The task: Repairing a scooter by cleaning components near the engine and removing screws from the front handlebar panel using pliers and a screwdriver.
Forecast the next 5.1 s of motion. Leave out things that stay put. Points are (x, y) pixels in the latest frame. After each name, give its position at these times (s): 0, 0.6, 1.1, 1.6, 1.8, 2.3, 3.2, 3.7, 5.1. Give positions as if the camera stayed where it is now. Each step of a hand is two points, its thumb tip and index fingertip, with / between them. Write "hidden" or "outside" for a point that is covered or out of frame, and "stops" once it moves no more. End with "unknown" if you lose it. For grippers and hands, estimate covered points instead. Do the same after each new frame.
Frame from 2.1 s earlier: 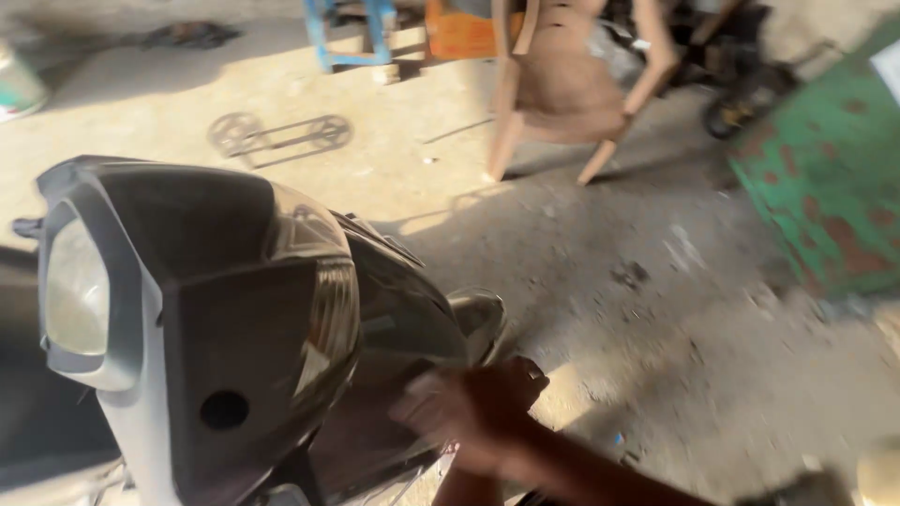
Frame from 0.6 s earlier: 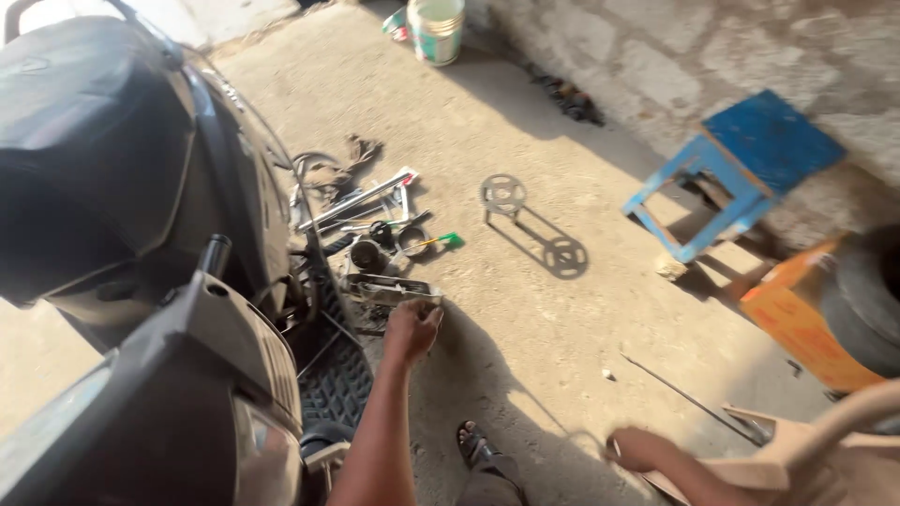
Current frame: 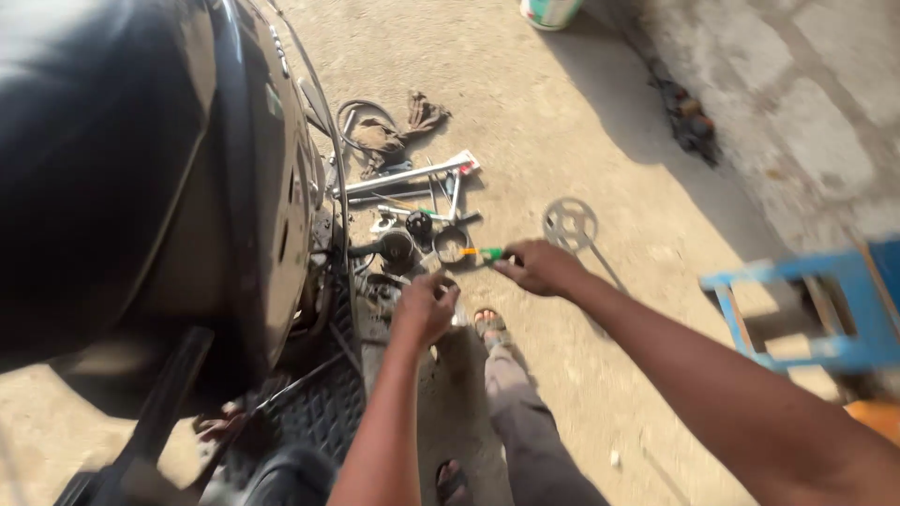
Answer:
green-handled screwdriver with yellow shaft: (478, 253) (478, 253) (479, 253) (458, 235) (431, 224) (438, 274) (326, 472) (246, 472) outside
black scooter handlebar with speedometer: (120, 471) (120, 471) (120, 471) (120, 471) (120, 471) outside outside outside outside
left hand: (456, 293)/(449, 287) (478, 289)/(476, 288) (444, 280)/(443, 278) (404, 217)/(401, 217) (296, 246)/(285, 250) (267, 367)/(223, 415) outside outside outside
right hand: (496, 267)/(507, 261) (480, 245)/(481, 236) (496, 270)/(485, 258) (473, 264)/(458, 245) (448, 258)/(430, 238) (471, 312)/(438, 292) (369, 456)/(337, 467) (261, 441)/(240, 453) outside

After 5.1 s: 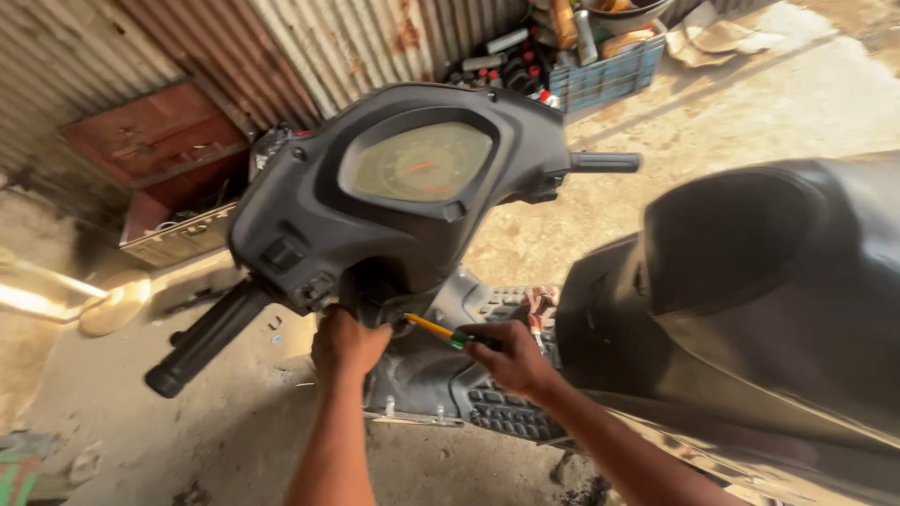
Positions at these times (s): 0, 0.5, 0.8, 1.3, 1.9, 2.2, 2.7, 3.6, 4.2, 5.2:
left hand: (386, 327)/(348, 318) (386, 326)/(355, 322) (382, 327)/(355, 326) (387, 326)/(352, 325) (386, 327)/(351, 325) (381, 330)/(354, 328) (386, 324)/(349, 319) (387, 311)/(357, 289) stops
right hand: (469, 346)/(456, 337) (475, 323)/(464, 331) (473, 328)/(466, 335) (457, 315)/(457, 352) (460, 331)/(455, 318) (502, 307)/(482, 309) (498, 317)/(487, 305) (497, 314)/(489, 298) (504, 315)/(492, 307) (493, 329)/(490, 306)

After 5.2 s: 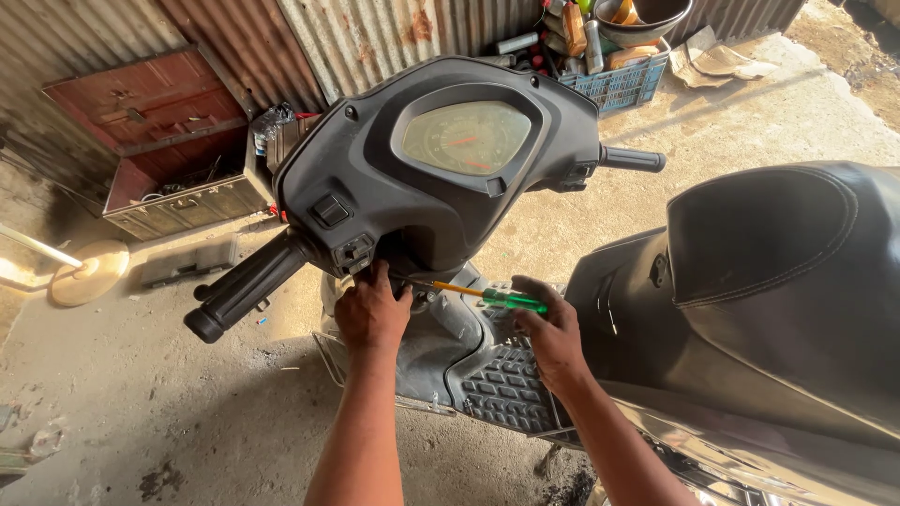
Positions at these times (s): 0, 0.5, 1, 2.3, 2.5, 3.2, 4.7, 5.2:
green-handled screwdriver with yellow shaft: (472, 292) (470, 295) (476, 293) (534, 344) (538, 348) (562, 372) (526, 318) (544, 300)
left hand: (407, 287)/(380, 262) (407, 287)/(380, 263) (408, 288)/(381, 263) (400, 276)/(389, 276) (416, 279)/(414, 288) (495, 391)/(478, 358) (530, 327)/(528, 334) (544, 307)/(540, 304)
right hand: (517, 308)/(512, 285) (517, 302)/(512, 286) (516, 315)/(514, 284) (596, 361)/(586, 356) (600, 369)/(592, 365) (611, 394)/(610, 395) unknown

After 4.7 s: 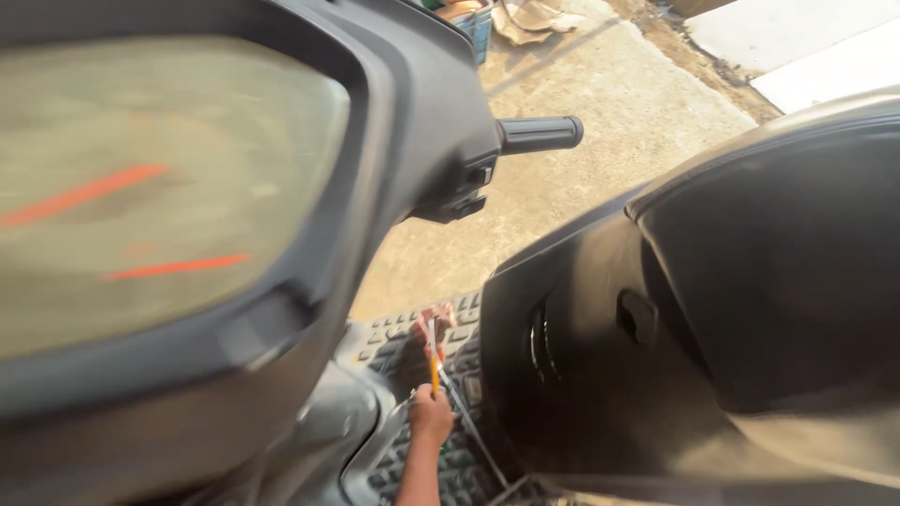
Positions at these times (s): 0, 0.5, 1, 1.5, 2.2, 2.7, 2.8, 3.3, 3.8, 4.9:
green-handled screwdriver with yellow shaft: (435, 377) (447, 336) (432, 403) outside outside outside outside outside outside outside
small reddish-brown rag: (435, 326) (437, 329) (442, 444) outside outside outside outside (542, 439) outside outside
left hand: (443, 389)/(442, 397) (450, 346)/(443, 343) (439, 419)/(446, 420) outside outside outside outside outside outside outside

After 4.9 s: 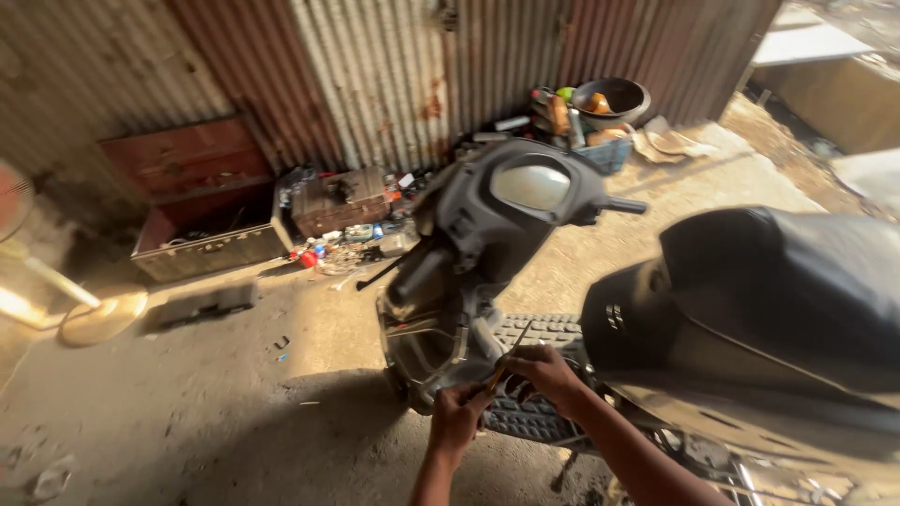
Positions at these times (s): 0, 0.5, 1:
green-handled screwdriver with yellow shaft: (501, 368) (336, 342) (356, 274)
left hand: (489, 390)/(492, 398) (334, 350)/(334, 362) (351, 277)/(355, 286)
right hand: (506, 356)/(498, 364) (416, 284)/(428, 263) (399, 264)/(405, 262)

